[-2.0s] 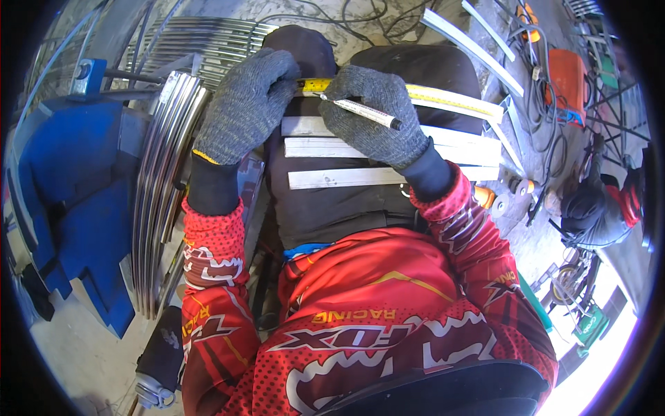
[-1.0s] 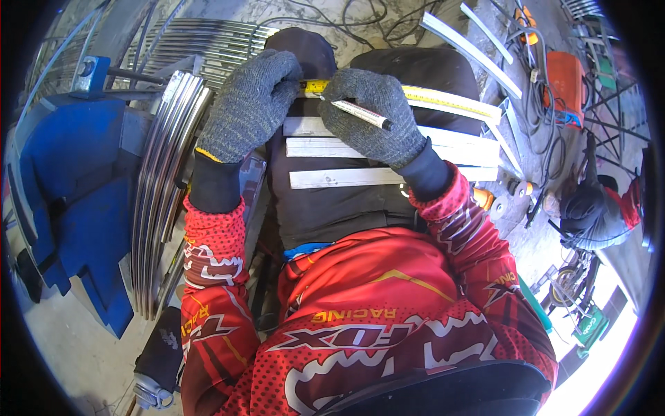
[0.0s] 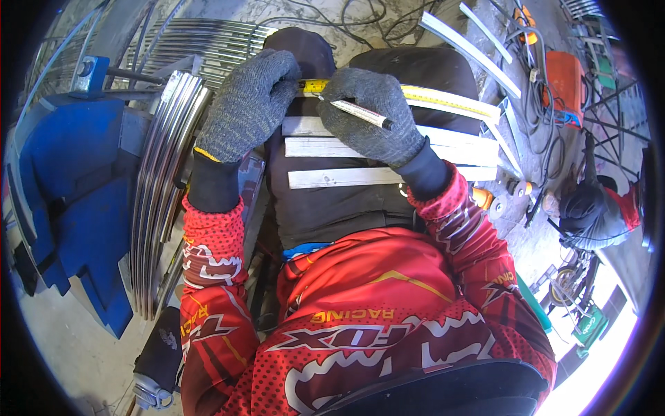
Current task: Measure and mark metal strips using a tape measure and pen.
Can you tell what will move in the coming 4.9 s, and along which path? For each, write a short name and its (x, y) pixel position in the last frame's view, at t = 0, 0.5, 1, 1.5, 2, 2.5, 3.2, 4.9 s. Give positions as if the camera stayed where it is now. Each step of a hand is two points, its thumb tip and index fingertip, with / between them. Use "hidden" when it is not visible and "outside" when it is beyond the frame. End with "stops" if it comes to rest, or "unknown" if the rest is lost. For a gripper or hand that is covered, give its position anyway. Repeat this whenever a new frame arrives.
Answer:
yellow tape measure: (412, 96) (412, 96) (389, 90) (366, 88) (382, 90) (378, 90) hidden (374, 89)
white marker pen: (356, 111) (357, 111) (459, 108) (426, 110) (434, 111) (418, 114) (414, 113) (413, 113)
flat silver metal strip: (415, 103) (415, 103) (386, 99) (364, 97) (379, 99) (370, 98) hidden (368, 98)
right hand: (324, 115)/(325, 98) (323, 113)/(328, 96) (419, 96)/(430, 92) (383, 101)/(396, 90) (396, 105)/(407, 96) (383, 112)/(392, 101) stops

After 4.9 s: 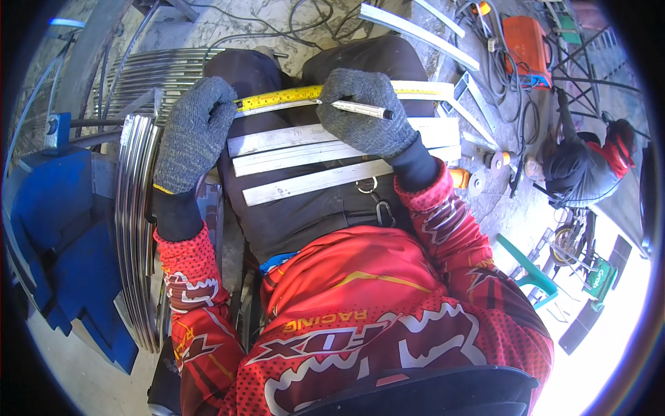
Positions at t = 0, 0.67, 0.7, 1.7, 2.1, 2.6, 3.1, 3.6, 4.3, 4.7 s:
yellow tape measure: (315, 93) (351, 86) (353, 86) (344, 90) (345, 89) (344, 89) (344, 89) (345, 89) (404, 76) (468, 16)
white marker pen: (355, 108) (477, 100) (478, 101) (404, 108) (401, 110) (398, 110) (398, 109) (407, 103) (513, 128) (496, 92)
flat silver metal strip: (310, 103) (340, 98) (342, 98) (338, 100) (338, 99) (338, 99) (337, 99) (337, 100) (363, 96) (363, 96)
left hand: (230, 105)/(228, 97) (227, 108)/(223, 104) (226, 108)/(223, 104) (225, 109)/(222, 104) (225, 109)/(223, 104) (225, 109)/(222, 104) (225, 109)/(223, 103) (226, 108)/(223, 104) (224, 49)/(221, 34) unknown
right hand: (321, 112)/(327, 103) (438, 85)/(446, 85) (440, 87)/(448, 87) (368, 104)/(379, 98) (366, 106)/(375, 99) (362, 110)/(370, 99) (361, 111)/(370, 101) (370, 99)/(381, 94) (486, 100)/(490, 87) (460, 68)/(477, 51)

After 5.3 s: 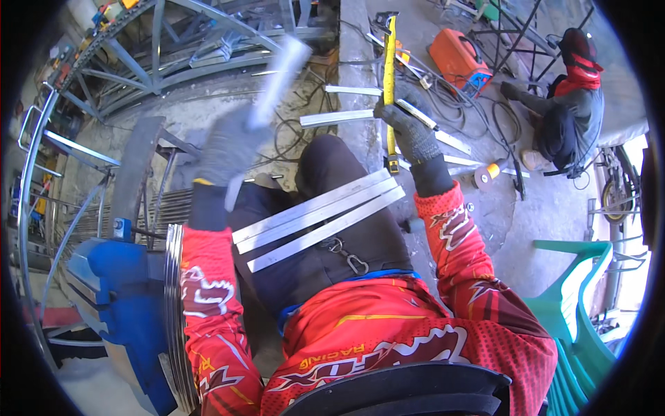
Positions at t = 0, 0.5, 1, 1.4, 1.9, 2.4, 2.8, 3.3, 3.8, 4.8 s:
yellow tape measure: (390, 83) (386, 83) (392, 86) (388, 86) (361, 110) (357, 110) (374, 110) (375, 116) (365, 120) (314, 135)
white marker pen: (415, 112) (412, 117) (415, 115) (412, 114) (397, 119) (396, 131) (407, 119) (419, 155) (412, 156) (398, 160)
flat silver metal strip: (260, 114) (276, 183) (289, 196) (299, 191) (306, 188) stops
left hand: (265, 132)/(256, 123) (249, 178)/(263, 179) (263, 212)/(278, 211) (275, 202)/(272, 190) (318, 91)/(306, 74) (329, 52)/(322, 53) (343, 55)/(332, 56) (353, 48)/(343, 47) (332, 44)/(318, 36) (246, 97)/(245, 87)
right hand: (383, 110)/(380, 107) (379, 115)/(378, 111) (382, 115)/(382, 111) (381, 116)/(377, 114) (362, 126)/(360, 122) (369, 127)/(368, 128) (388, 126)/(380, 127) (396, 157)/(403, 148) (387, 170)/(401, 163) (381, 163)/(379, 163)

